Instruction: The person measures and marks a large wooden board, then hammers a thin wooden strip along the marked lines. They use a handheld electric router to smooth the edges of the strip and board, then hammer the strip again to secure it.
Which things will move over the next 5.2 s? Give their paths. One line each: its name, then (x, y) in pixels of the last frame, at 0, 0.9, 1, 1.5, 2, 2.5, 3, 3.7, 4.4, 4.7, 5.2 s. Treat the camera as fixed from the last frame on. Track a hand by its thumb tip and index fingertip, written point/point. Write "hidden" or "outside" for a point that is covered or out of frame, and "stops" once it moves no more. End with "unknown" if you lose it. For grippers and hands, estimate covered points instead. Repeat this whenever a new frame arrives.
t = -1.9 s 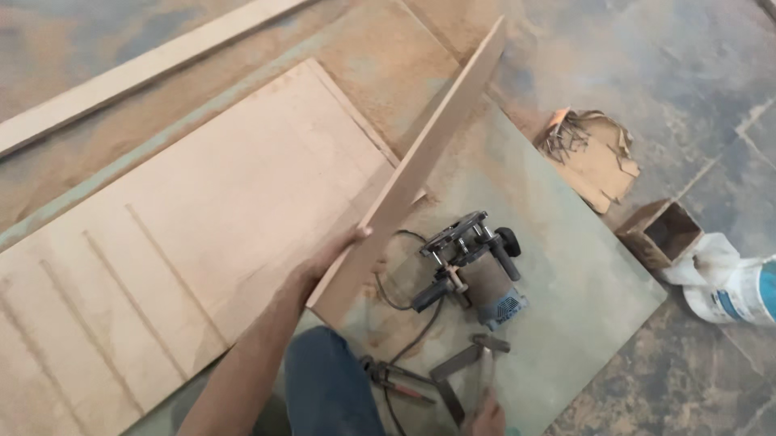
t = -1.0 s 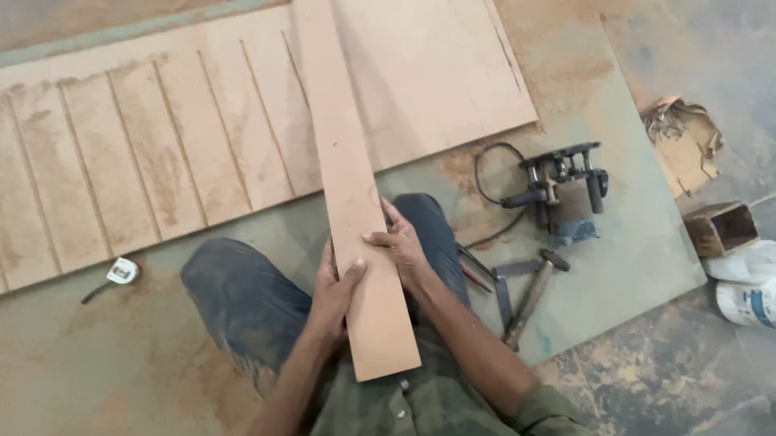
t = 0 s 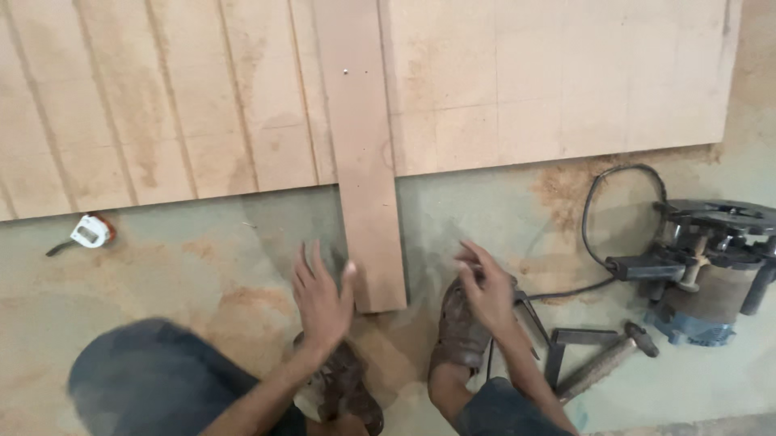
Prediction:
long thin wooden strip: (361, 133) (356, 137) (358, 139) (366, 145) (358, 149) (359, 168) (365, 165) (369, 134) (371, 133) (373, 136) (371, 165)
left hand: (352, 262)/(316, 237) (354, 83)/(311, 40) (354, 84)/(311, 38) (332, 79)/(310, 37) (329, 62)/(316, 26) (338, 116)/(314, 85) (348, 104)/(314, 68) (379, 5)/outside outside outside unknown
right hand: (460, 268)/(464, 242) (385, 250)/(399, 204) (385, 244)/(400, 199) (393, 251)/(404, 210) (393, 266)/(402, 225) (402, 301)/(409, 267) (380, 229)/(398, 188) (382, 223)/(397, 185) (381, 229)/(396, 191) (379, 228)/(396, 191) (390, 228)/(401, 193)

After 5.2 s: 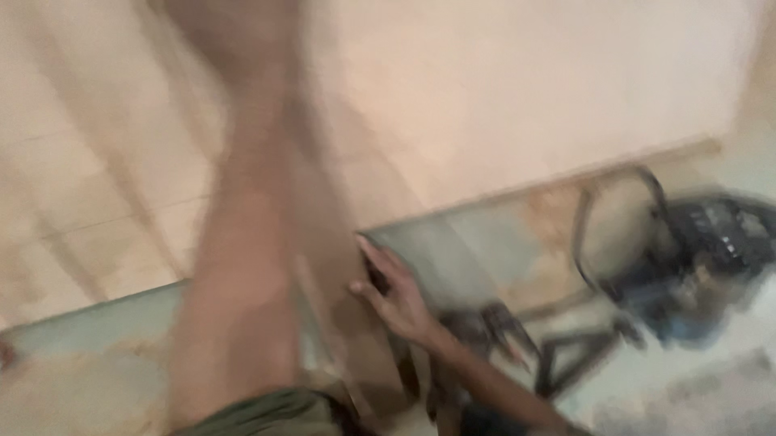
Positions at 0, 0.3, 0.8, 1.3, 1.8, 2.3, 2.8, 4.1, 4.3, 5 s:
long thin wooden strip: (323, 206) (326, 198) (331, 185) (329, 169) (311, 108) (308, 86) (308, 79) (329, 210) (331, 224) (315, 208)
ball-peen hammer with wooden handle: (594, 357) (622, 365) (616, 354) outside outside outside outside (461, 259) (466, 263) (462, 289)
right hand: (358, 282)/(366, 236) (541, 363)/(570, 356) (557, 286)/(579, 291) outside outside outside outside (465, 265)/(485, 245) (468, 264)/(483, 248) (462, 263)/(474, 262)

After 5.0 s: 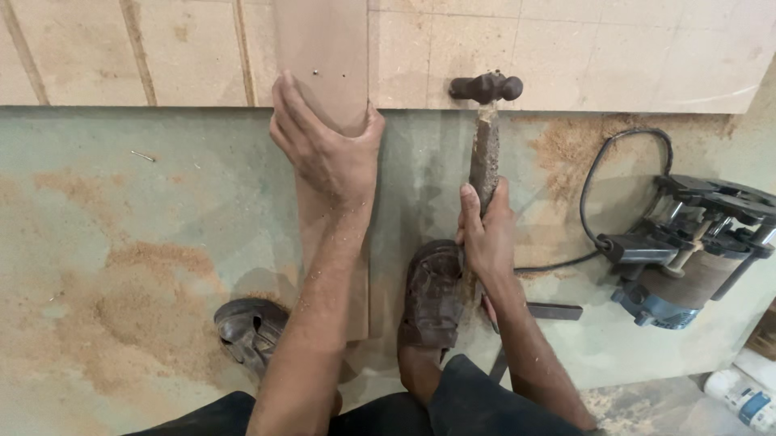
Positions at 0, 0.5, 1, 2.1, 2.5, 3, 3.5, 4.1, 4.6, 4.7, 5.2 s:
long thin wooden strip: (325, 73) (323, 73) (318, 84) (316, 97) (312, 81) (314, 88) (304, 82) (317, 55) (330, 56) (331, 22) outside
ball-peen hammer with wooden handle: (485, 163) (476, 152) (454, 113) (395, 134) (413, 103) (452, 106) (425, 142) (458, 157) (545, 315) (541, 346) (573, 401)
left hand: (369, 108)/(284, 75) (371, 109)/(288, 75) (377, 103)/(283, 80) (381, 94)/(283, 80) (374, 107)/(284, 78) (375, 105)/(288, 80) (370, 92)/(284, 82) (380, 104)/(290, 73) (365, 106)/(285, 66) (356, 98)/(278, 46) (435, 95)/(441, 24)
right hand: (466, 187)/(476, 194) (464, 193)/(472, 191) (422, 140)/(442, 117) (411, 148)/(400, 159) (427, 147)/(429, 146) (437, 154)/(448, 122) (405, 158)/(422, 138) (451, 189)/(476, 176) (524, 334)/(552, 327) (526, 359)/(555, 356) (556, 393)/(571, 404)

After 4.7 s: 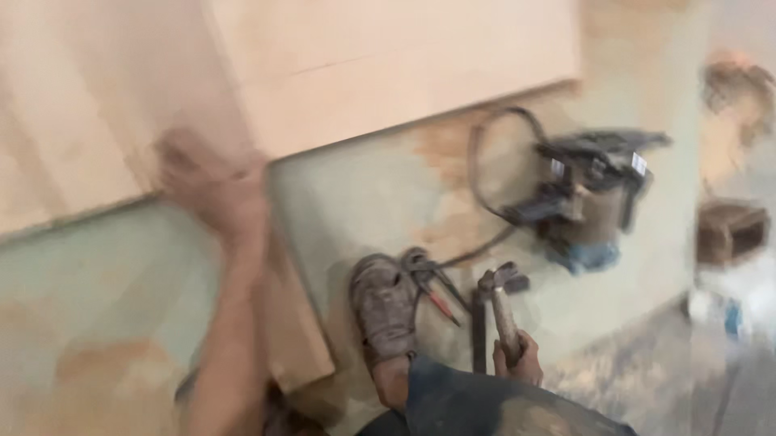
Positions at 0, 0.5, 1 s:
long thin wooden strip: (194, 103) (175, 78) (156, 51)
ball-peen hammer with wooden handle: (504, 325) (560, 369) (592, 329)
left hand: (254, 156)/(166, 133) (321, 133)/(299, 78) (235, 302)/(273, 263)
right hand: (497, 342)/(522, 331) (544, 367)/(563, 374) (561, 275)/(576, 272)

